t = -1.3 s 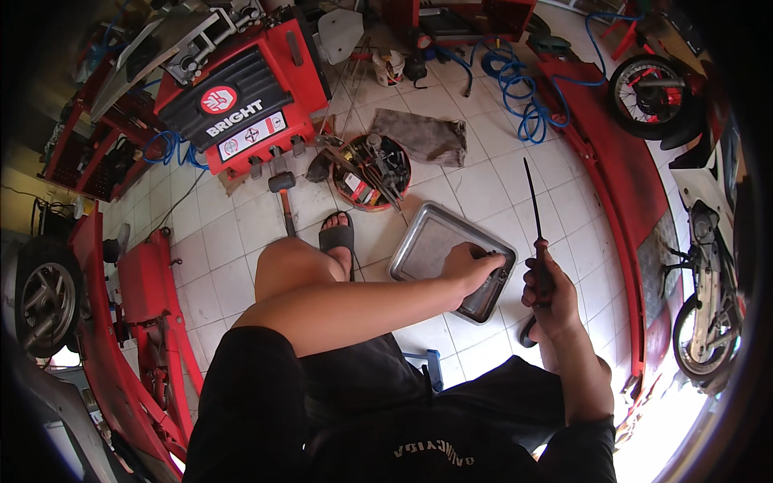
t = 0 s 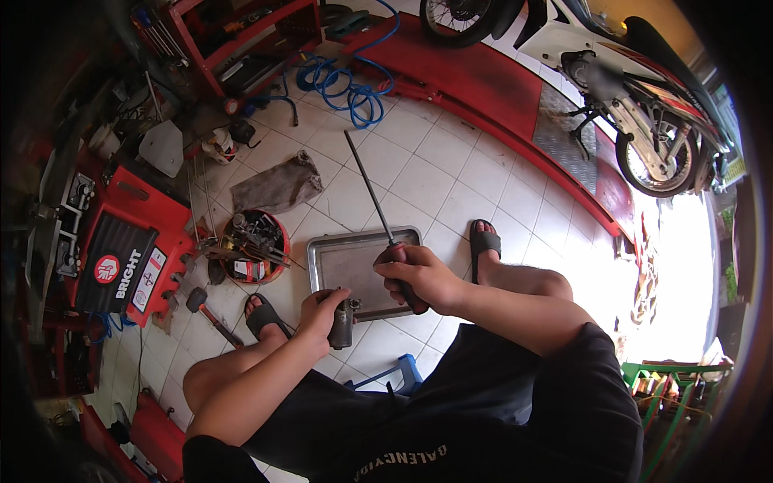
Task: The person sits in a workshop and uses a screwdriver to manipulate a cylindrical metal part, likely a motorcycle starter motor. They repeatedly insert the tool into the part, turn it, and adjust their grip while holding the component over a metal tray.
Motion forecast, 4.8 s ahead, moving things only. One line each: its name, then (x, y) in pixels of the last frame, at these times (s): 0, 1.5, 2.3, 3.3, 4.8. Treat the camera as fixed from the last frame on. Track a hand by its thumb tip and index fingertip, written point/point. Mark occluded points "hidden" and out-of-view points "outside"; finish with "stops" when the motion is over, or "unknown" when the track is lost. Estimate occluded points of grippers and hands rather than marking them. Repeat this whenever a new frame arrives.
long red-handled screwdriver: (386, 227) (375, 237) (377, 235) (372, 243) (368, 248)
cylindrical metal starter motor: (342, 324) (365, 326) stops
left hand: (347, 291)/(344, 297) (372, 293)/(366, 299) stops
right hand: (380, 268)/(381, 271) (383, 275)/(379, 274) (380, 271)/(377, 273) (378, 281)/(374, 280) (377, 288)/(376, 286)

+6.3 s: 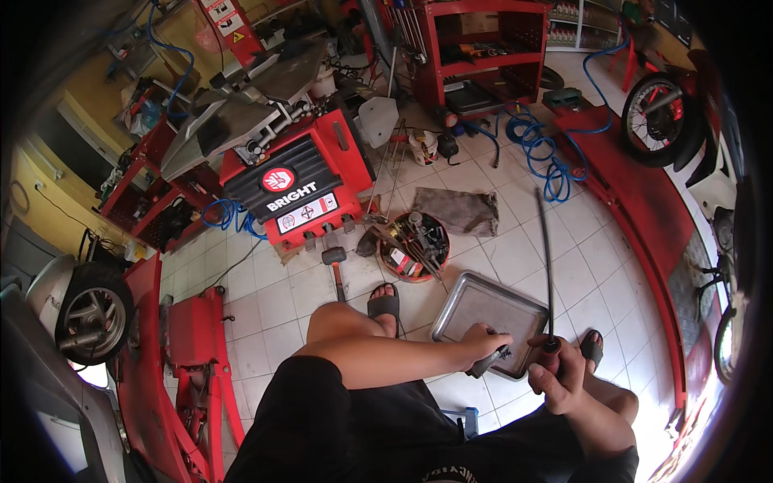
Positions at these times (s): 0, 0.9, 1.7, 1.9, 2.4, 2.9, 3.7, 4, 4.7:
long red-handled screwdriver: (551, 302) (485, 330) (487, 338) (489, 338) (494, 342) (527, 313) (508, 363) stops
right hand: (536, 370)/(536, 344) (493, 404)/(489, 389) (491, 404)/(488, 385) (493, 401)/(489, 386) (492, 406)/(490, 390) (534, 332)/(540, 324) (511, 375)/(519, 361) (511, 376)/(519, 363) (516, 369)/(516, 361)

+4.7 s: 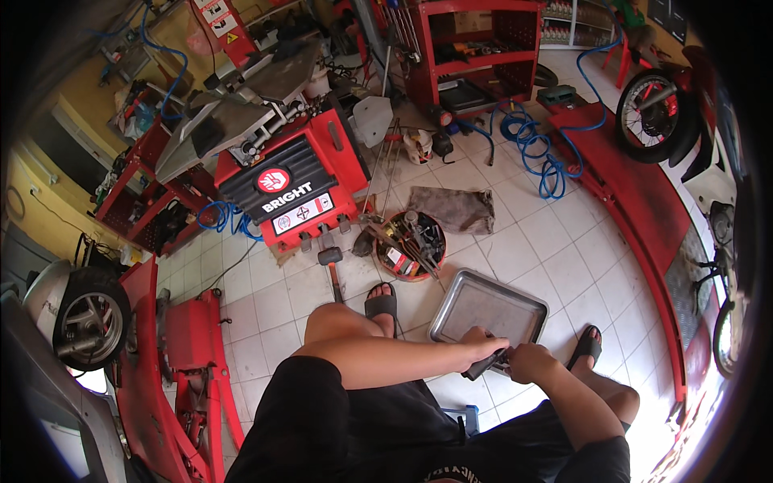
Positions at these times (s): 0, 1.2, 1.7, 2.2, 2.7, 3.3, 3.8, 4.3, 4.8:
long red-handled screwdriver: (507, 359) (554, 270) (548, 269) (525, 290) (508, 313) (509, 310) (510, 312) (508, 321) (504, 327)
cylindrical metal starter motor: (483, 362) (476, 269) (490, 264) (467, 253) (464, 254) (471, 257) (470, 260) (471, 262) (471, 268)
left hand: (507, 346)/(494, 353) (498, 272)/(485, 239) (509, 291)/(501, 230) (449, 210)/(478, 230) (452, 214)/(471, 231) (464, 214)/(476, 234) (463, 222)/(477, 237) (460, 224)/(475, 238) (467, 232)/(466, 243)
right hand: (515, 366)/(515, 358) (562, 306)/(565, 300) (555, 323)/(556, 317) (537, 328)/(532, 330) (522, 342)/(515, 351) (524, 341)/(518, 351) (522, 341)/(515, 352) (516, 343)/(501, 353) (511, 344)/(500, 360)

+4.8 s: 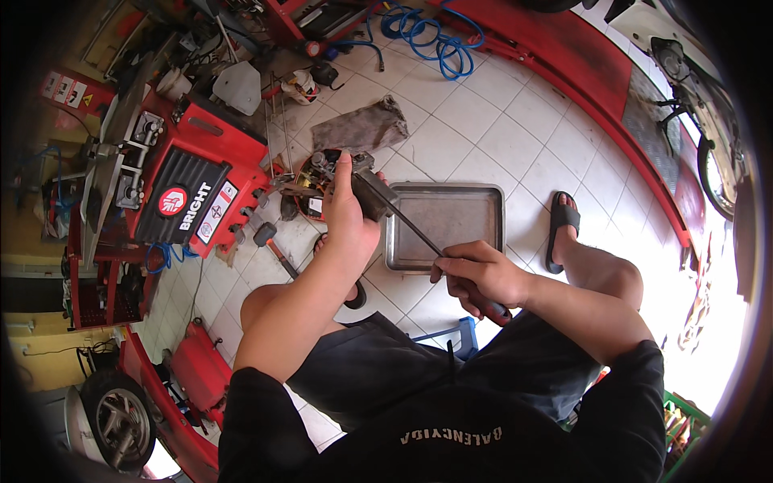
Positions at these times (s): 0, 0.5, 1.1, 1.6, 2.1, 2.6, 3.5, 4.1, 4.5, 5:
long red-handled screwdriver: (430, 244) (435, 248) (437, 248) (429, 261) (435, 266) (440, 273) (435, 282) (436, 278) stops
cylindrical metal starter motor: (371, 191) (386, 195) (392, 189) (407, 198) (408, 204) (418, 211) (417, 215) (414, 212) stops
left hand: (344, 156)/(355, 166) (361, 159)/(370, 169) (371, 147)/(379, 158) (389, 158)/(391, 165) (399, 166)/(388, 171) (414, 174)/(404, 179) (412, 174)/(403, 182) (403, 169)/(404, 182) (398, 168)/(402, 176) unknown
right hand: (445, 262)/(442, 282) (437, 258)/(444, 281) (444, 251)/(430, 266) (429, 288)/(438, 280) (439, 272)/(436, 274) (432, 277)/(424, 283) (427, 295)/(430, 294) (432, 288)/(428, 278) (437, 288)/(428, 286) (437, 288)/(434, 289)

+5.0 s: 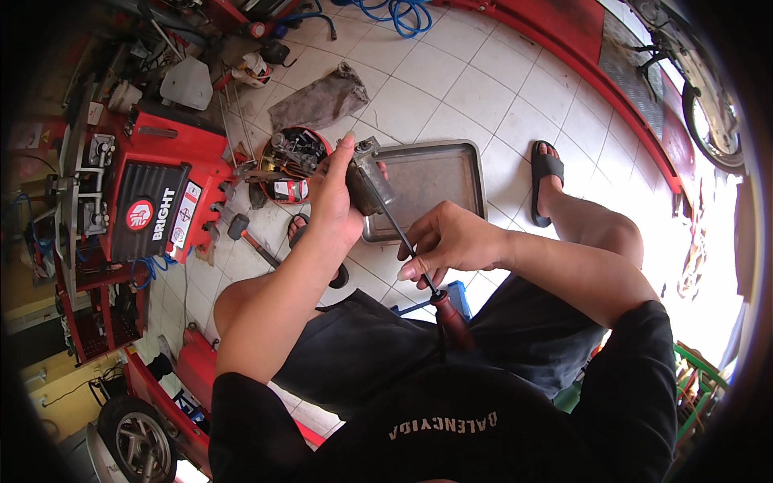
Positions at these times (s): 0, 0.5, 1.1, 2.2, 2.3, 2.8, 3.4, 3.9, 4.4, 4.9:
long red-handled screwdriver: (413, 254) (414, 253) (416, 252) (432, 208) (452, 157) (418, 198) stops
cylindrical metal starter motor: (367, 180) (367, 180) (371, 183) (331, 160) (327, 157) (305, 158) (315, 158) (310, 156) stops
right hand: (408, 264)/(406, 264) (408, 257)/(411, 260) (405, 265)/(408, 260) (423, 219)/(429, 221) (438, 169)/(432, 178) (434, 208)/(414, 215) stops

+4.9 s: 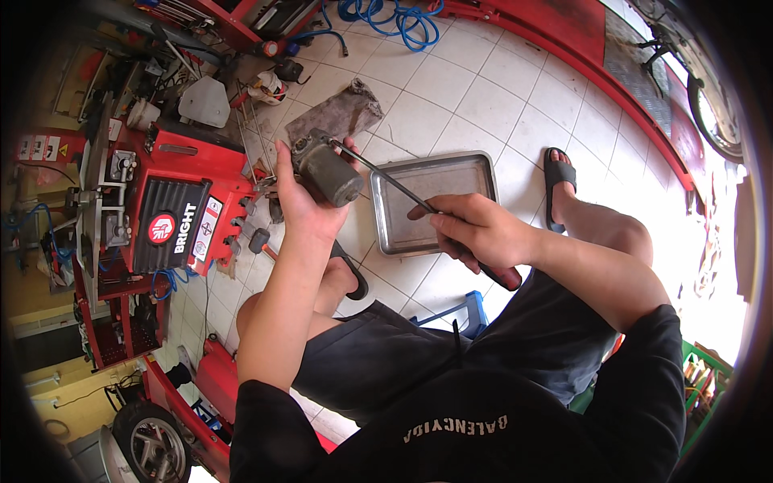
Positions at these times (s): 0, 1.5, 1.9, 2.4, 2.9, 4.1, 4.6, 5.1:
long red-handled screwdriver: (431, 210) (427, 212) (415, 180) (426, 214) (421, 226) (435, 243) (428, 248) (427, 249)
cylindrical metal starter motor: (326, 170) (330, 174) (328, 166) (340, 176) (350, 179) (359, 188) stops
left hand: (271, 144)/(328, 142) (281, 147)/(327, 144) (276, 143)/(316, 138) (296, 143)/(336, 145) (311, 138)/(352, 142) (323, 146)/(363, 153) (318, 147)/(361, 152) (317, 148)/(355, 152)
right hand: (439, 220)/(422, 225) (435, 223)/(418, 223) (438, 205)/(432, 184) (437, 231)/(431, 233) (427, 250)/(422, 251) (431, 263)/(433, 256) (433, 270)/(428, 261) (425, 267)/(423, 259)

